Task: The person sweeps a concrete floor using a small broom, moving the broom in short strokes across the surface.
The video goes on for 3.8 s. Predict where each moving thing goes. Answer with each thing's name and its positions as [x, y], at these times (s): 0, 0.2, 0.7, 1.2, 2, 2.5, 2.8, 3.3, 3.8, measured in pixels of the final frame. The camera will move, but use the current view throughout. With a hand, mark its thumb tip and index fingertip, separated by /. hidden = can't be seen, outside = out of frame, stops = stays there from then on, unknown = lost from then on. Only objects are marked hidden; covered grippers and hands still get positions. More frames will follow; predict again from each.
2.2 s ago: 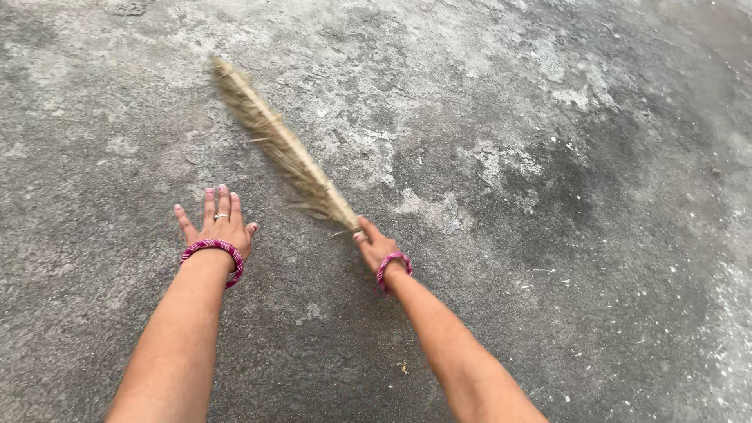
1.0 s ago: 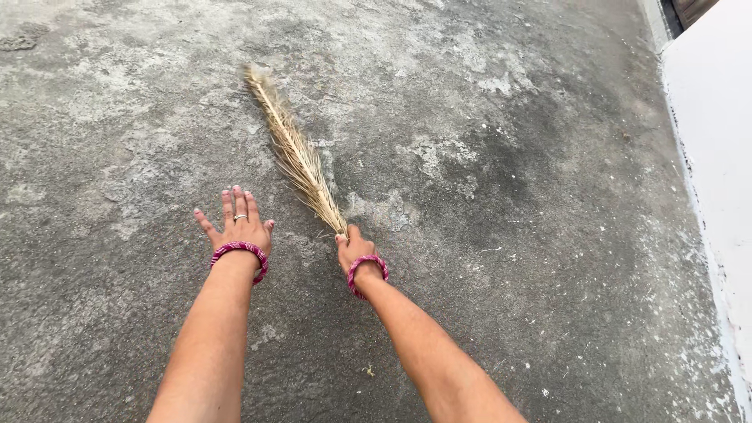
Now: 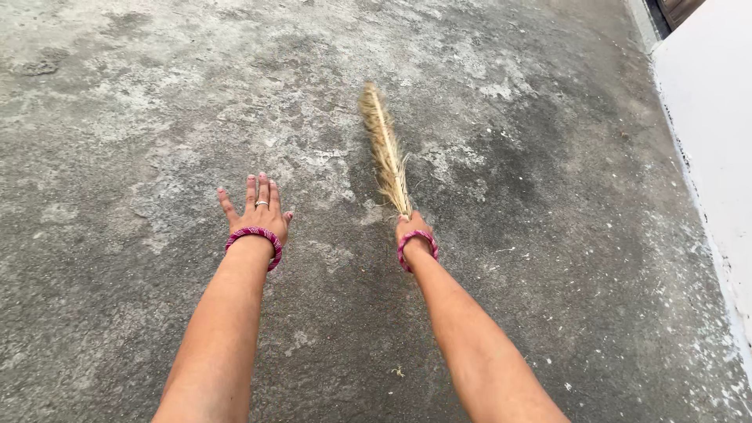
small straw hand broom: [391, 167] [347, 157] [255, 172] [138, 150] [165, 146] outside [36, 176] outside outside
left hand: [287, 210]/[272, 182] [266, 208]/[250, 182] [228, 202]/[206, 178] [143, 230]/[113, 206] [69, 256]/[40, 228] [1, 259]/outside [25, 263]/outside outside outside
right hand: [402, 215]/[409, 217] [361, 214]/[365, 212] [320, 230]/[326, 218] [210, 225]/[223, 213] [190, 213]/[207, 213] [59, 288]/[82, 270] [61, 248]/[90, 242] outside [67, 258]/[88, 244]

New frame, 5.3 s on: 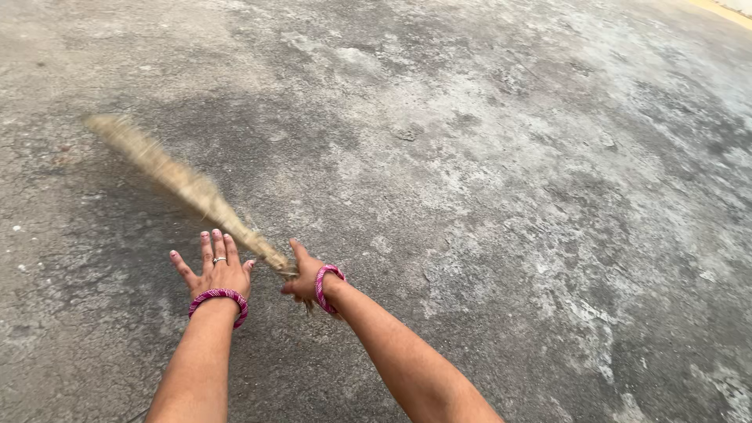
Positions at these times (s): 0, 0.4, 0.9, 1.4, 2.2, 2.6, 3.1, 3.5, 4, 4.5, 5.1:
small straw hand broom: [197, 194] [204, 201] [195, 177] [144, 205] outside outside [208, 164] [205, 159] [278, 152] [341, 134] [355, 158]
left hand: [246, 260]/[227, 236] [222, 264]/[206, 233] [217, 253]/[196, 224] [164, 282]/[142, 251] [115, 311]/[97, 280] [92, 326]/[67, 296] [138, 294]/[118, 265] [170, 282]/[150, 256] [204, 258]/[190, 233] [239, 246]/[225, 220] [270, 236]/[258, 210]
right hand: [282, 289]/[293, 245] [294, 273]/[308, 275] [273, 253]/[290, 246] [250, 272]/[254, 258] [166, 349]/[142, 327] [141, 304]/[140, 281] [254, 242]/[266, 226] [249, 244]/[260, 235] [322, 229]/[336, 227] [365, 223]/[376, 227] [389, 233]/[399, 236]

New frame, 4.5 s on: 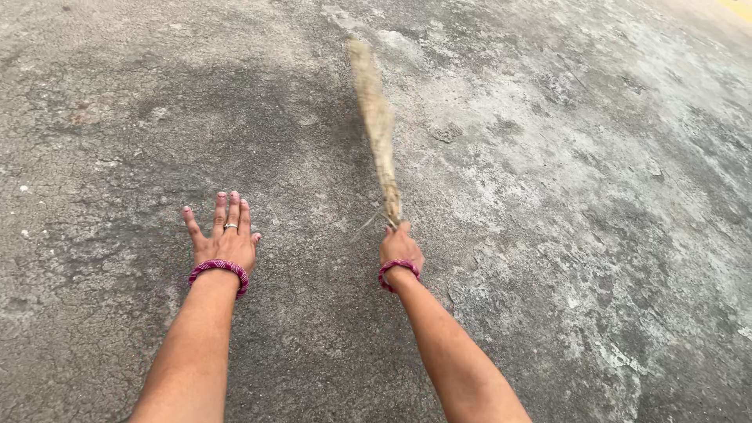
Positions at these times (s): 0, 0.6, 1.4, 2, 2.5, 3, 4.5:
small straw hand broom: [380, 129] [390, 156] [347, 178] [525, 210] [472, 198] [599, 247] [432, 196]
left hand: [253, 231]/[243, 201] [287, 226]/[279, 196] [341, 231]/[333, 202] [377, 232]/[371, 205] [427, 245]/[422, 218] [477, 257]/[470, 228] [403, 229]/[401, 203]
right hand: [389, 228]/[399, 235] [412, 243]/[422, 248] [403, 264]/[415, 264] [517, 294]/[528, 302] [495, 287]/[505, 291] [548, 307]/[554, 318] [471, 291]/[481, 293]

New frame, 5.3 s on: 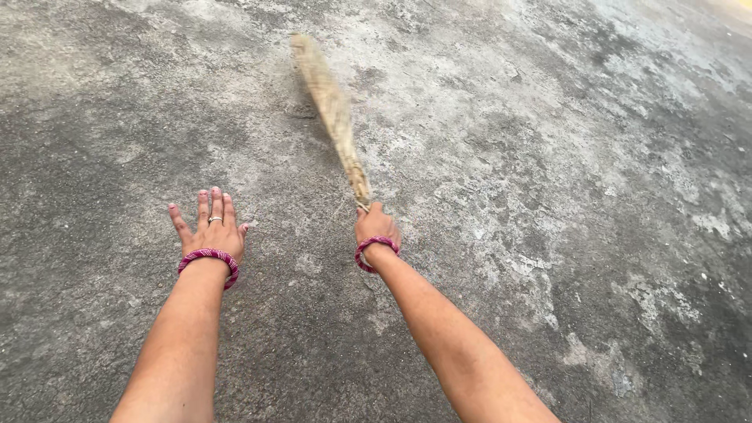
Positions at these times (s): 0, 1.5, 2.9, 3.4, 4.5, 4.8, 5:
small straw hand broom: [337, 123] [59, 208] [67, 140] outside outside outside outside
left hand: [240, 223]/[225, 194] [185, 231]/[152, 201] [32, 232]/outside outside [30, 195]/outside outside outside
right hand: [361, 209]/[373, 214] [224, 257]/[240, 247] [176, 223]/[195, 217] [107, 234]/[133, 235] [116, 191]/[139, 186] outside outside

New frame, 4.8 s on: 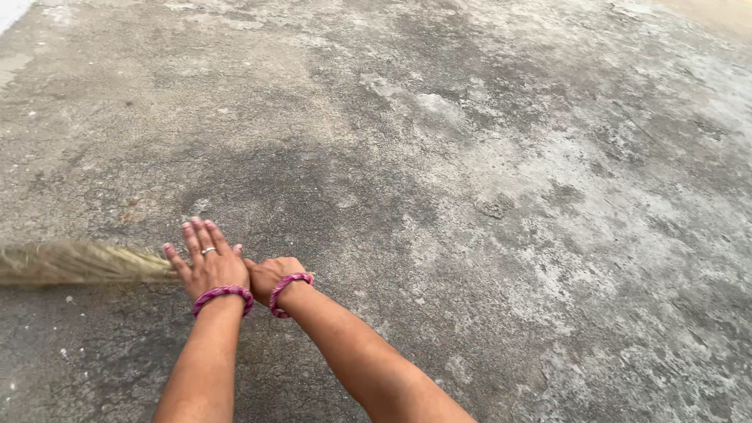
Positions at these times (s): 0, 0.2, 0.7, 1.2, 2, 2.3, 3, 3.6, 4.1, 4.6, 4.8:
small straw hand broom: [117, 264] [106, 215] [305, 157] [313, 176] [343, 185] [405, 178] [494, 173] [356, 161] [528, 181] [462, 176] [491, 197]
left hand: [236, 246]/[205, 220] [197, 256]/[163, 232] [247, 248]/[224, 223] [302, 233]/[285, 207] [357, 215]/[342, 189] [370, 214]/[356, 190] [394, 208]/[385, 185] [373, 208]/[364, 186] [408, 210]/[403, 187] [444, 213]/[440, 188] [466, 220]/[463, 196]
right hand: [246, 279]/[249, 267] [231, 261]/[238, 258] [324, 232]/[332, 235] [351, 252]/[361, 255] [391, 263]/[392, 263] [425, 256]/[429, 257] [487, 241]/[497, 250] [414, 235]/[422, 240] [513, 252]/[522, 260] [502, 262]/[510, 269] [524, 283]/[531, 293]

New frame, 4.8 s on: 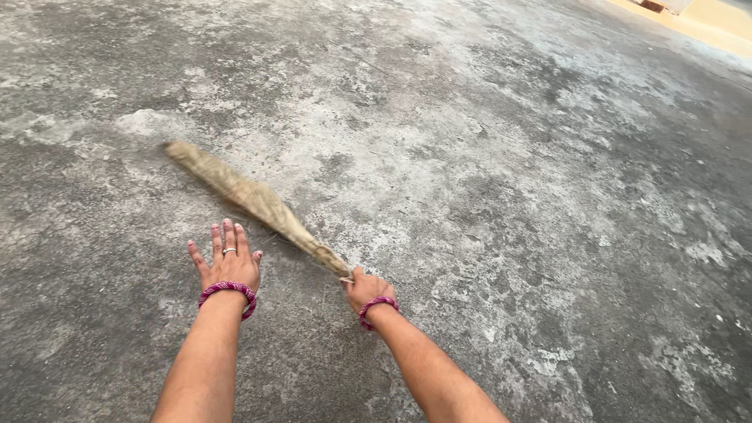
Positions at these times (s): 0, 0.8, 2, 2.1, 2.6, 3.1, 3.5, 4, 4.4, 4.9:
small straw hand broom: [269, 209] [327, 232] [276, 209] [302, 193] [141, 214] [164, 198] outside outside outside outside
left hand: [255, 250]/[237, 225] [323, 243]/[309, 218] [275, 240]/[260, 214] [257, 241]/[240, 215] [155, 271]/[129, 245] [110, 288]/[71, 262] [71, 292]/[23, 268] [85, 293]/[25, 284] [1, 333]/outside outside
right hand: [345, 278]/[356, 281] [414, 308]/[421, 308] [354, 276]/[367, 278] [357, 266]/[369, 269] [265, 274]/[284, 272] [253, 262]/[271, 259] [139, 300]/[166, 295] [133, 319]/[151, 310] [140, 324]/[163, 315] [78, 347]/[115, 337]

